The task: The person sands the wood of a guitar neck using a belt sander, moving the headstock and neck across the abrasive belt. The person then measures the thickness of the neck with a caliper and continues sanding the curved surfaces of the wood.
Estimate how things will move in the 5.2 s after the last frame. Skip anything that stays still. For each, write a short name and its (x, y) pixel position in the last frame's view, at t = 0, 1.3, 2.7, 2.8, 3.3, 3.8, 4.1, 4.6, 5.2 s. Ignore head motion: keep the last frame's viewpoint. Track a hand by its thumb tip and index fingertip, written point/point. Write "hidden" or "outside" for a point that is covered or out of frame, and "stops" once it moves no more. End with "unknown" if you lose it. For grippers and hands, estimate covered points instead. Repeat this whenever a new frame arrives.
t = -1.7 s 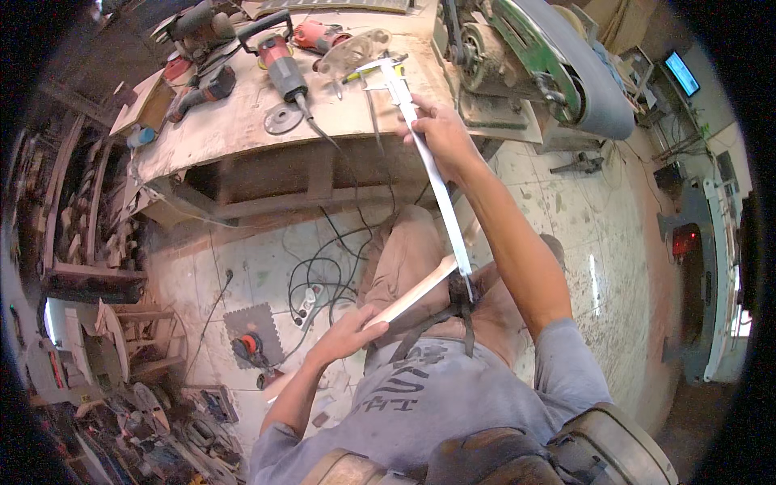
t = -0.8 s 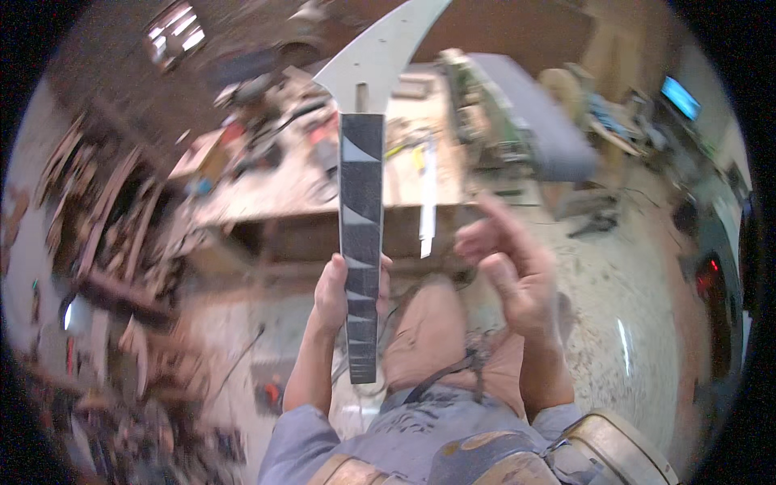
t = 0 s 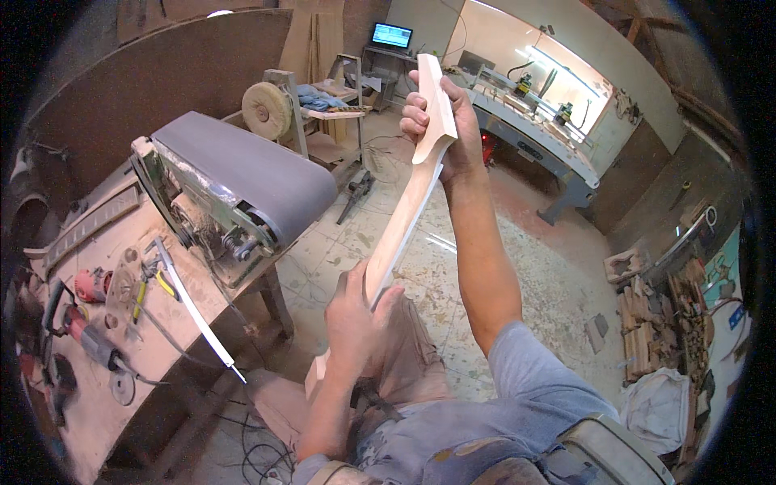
wooden guitar neck: (398, 230) (372, 235) (369, 242) (370, 243) (371, 240) (366, 247) (382, 233) (371, 228) (372, 236)
left hand: (389, 285)/(369, 266) (363, 278)/(359, 256) (368, 282)/(364, 272) (368, 283)/(367, 271) (366, 284)/(364, 265) (367, 284)/(367, 268) (373, 280)/(363, 270) (363, 273)/(350, 262) (367, 279)/(360, 261)
right hand: (450, 77)/(419, 78) (415, 89)/(421, 80) (396, 108)/(421, 98) (391, 111)/(415, 103) (405, 103)/(431, 90) (394, 117)/(436, 112) (457, 91)/(442, 93) (445, 76)/(428, 74) (414, 92)/(421, 89)

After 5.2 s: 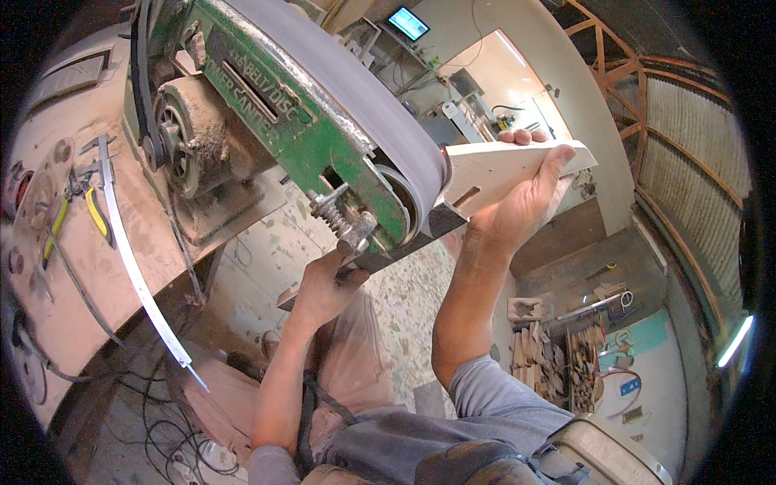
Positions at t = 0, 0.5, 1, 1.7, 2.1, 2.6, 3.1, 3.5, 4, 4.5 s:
wooden guitar neck: (416, 240) (432, 224) (418, 237) (438, 243) (490, 259) (481, 268) (478, 268) (468, 265) (477, 268) (485, 270)
left hand: (360, 274)/(355, 250) (379, 264)/(368, 245) (368, 271)/(355, 256) (398, 284)/(384, 265) (461, 307)/(444, 286) (466, 305)/(448, 283) (463, 306)/(443, 277) (453, 305)/(437, 269) (457, 312)/(442, 296) (458, 315)/(453, 307)
right hand: (573, 154)/(557, 143) (594, 136)/(573, 130) (579, 149)/(559, 143) (571, 154)/(551, 144) (564, 182)/(540, 166) (524, 242)/(506, 219) (520, 242)/(497, 223) (500, 245)/(479, 230) (510, 246)/(488, 238) (517, 239)/(487, 238)

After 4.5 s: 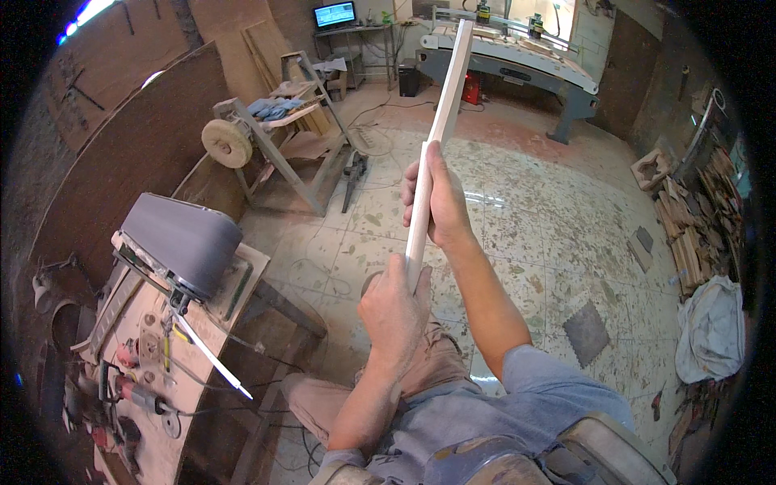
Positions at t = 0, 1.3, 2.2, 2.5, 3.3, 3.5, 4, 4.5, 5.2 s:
wooden guitar neck: (421, 209) (470, 138) (244, 151) (226, 160) (227, 197) (228, 197) (228, 177) (228, 185) (237, 191)
left hand: (426, 272)/(403, 270) (400, 262)/(373, 245) (285, 278)/(296, 263) (281, 276)/(290, 262) (277, 279)/(293, 265) (278, 280)/(294, 265) (279, 273)/(291, 261) (274, 274)/(288, 261) (279, 275)/(295, 261)
right hand: (429, 149)/(409, 172) (492, 119)/(449, 74) (192, 35)/(189, 37) (163, 63)/(170, 64) (136, 124)/(157, 109) (135, 132)/(157, 115) (149, 88)/(164, 83) (145, 102)/(163, 87) (144, 131)/(166, 112)

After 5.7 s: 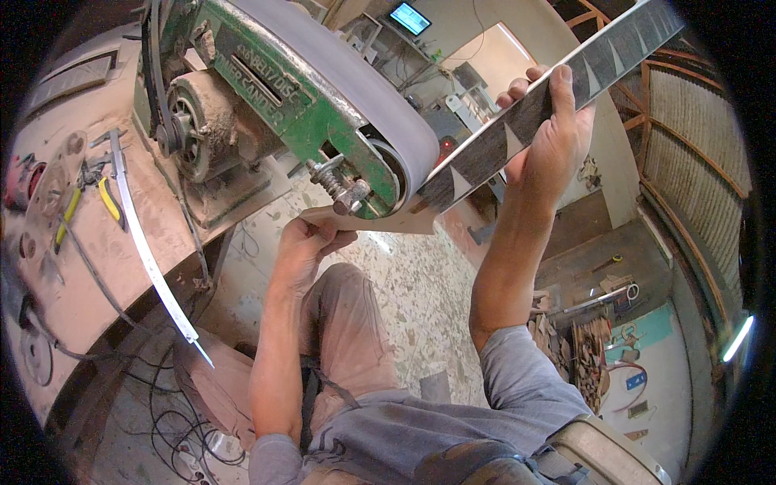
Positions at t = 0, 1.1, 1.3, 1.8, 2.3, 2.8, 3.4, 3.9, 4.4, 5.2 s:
wooden guitar neck: (487, 150) (489, 148) (482, 154) (489, 226) (509, 257) (511, 263) (511, 265) (530, 248) (524, 263) (519, 202)
left hand: (333, 218)/(338, 211) (333, 218)/(341, 213) (329, 217)/(337, 213) (342, 269)/(329, 254) (398, 287)/(375, 268) (423, 277)/(402, 266) (398, 257)/(364, 244) (367, 217)/(355, 195) (341, 227)/(334, 195) (334, 202)/(335, 179)
right hand: (568, 71)/(561, 72) (559, 72)/(558, 77) (552, 78)/(552, 82) (579, 196)/(545, 171) (567, 246)/(548, 217) (553, 242)/(530, 232) (571, 243)/(556, 231) (623, 239)/(619, 215) (645, 308)/(645, 264) (653, 179)/(640, 145)

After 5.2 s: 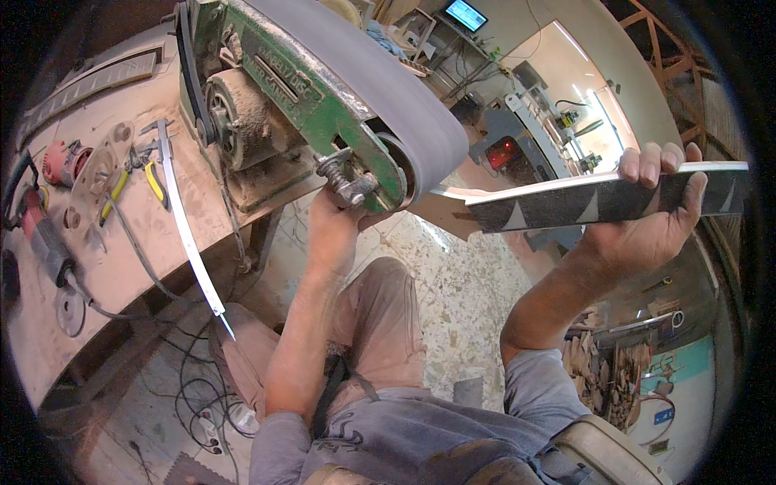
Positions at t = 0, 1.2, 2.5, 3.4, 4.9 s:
wooden guitar neck: (552, 205) (527, 174) (445, 282) (434, 264) (486, 227)
left hand: (369, 194)/(371, 171) (352, 201)/(352, 176) (323, 365)/(287, 328) (468, 264)/(437, 227) (491, 250)/(477, 225)
right hand: (700, 189)/(686, 146) (668, 126)/(647, 99) (493, 269)/(463, 258) (469, 283)/(434, 280) (463, 290)/(443, 280)

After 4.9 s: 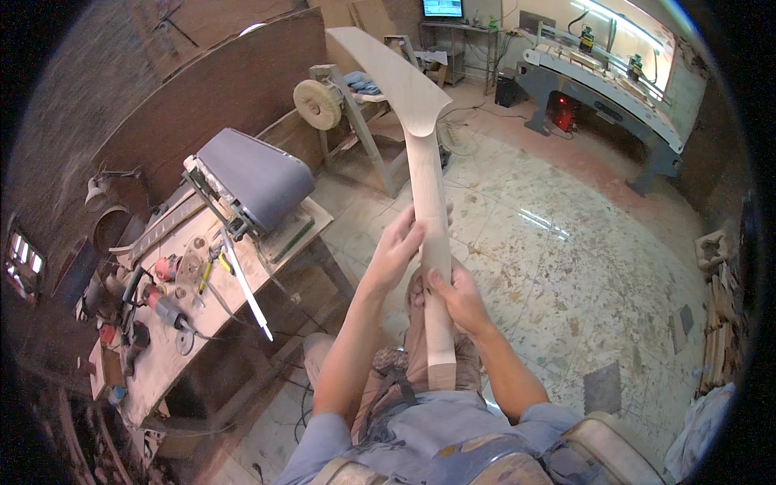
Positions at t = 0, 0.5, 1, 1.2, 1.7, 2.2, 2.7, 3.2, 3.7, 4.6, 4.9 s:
wooden guitar neck: (429, 200) (382, 193) (327, 158) (318, 146) (304, 146) (306, 143) (312, 142) (309, 136) (303, 137) (288, 162) (275, 159)
left hand: (418, 220)/(431, 202) (355, 330)/(339, 310) (209, 267)/(197, 248) (201, 253)/(193, 232) (199, 210)/(202, 219) (222, 197)/(218, 222) (223, 209)/(225, 227) (221, 207)/(211, 201) (211, 213)/(202, 209) (187, 245)/(195, 270) (164, 246)/(160, 253)
right hand: (432, 267)/(424, 265) (403, 237)/(397, 225) (392, 135)/(385, 124) (383, 120)/(378, 113) (374, 110)/(368, 104) (386, 97)/(371, 93) (387, 100)/(373, 97) (382, 95)/(365, 87) (370, 96)/(361, 90) (364, 126)/(346, 117) (337, 115)/(330, 106)

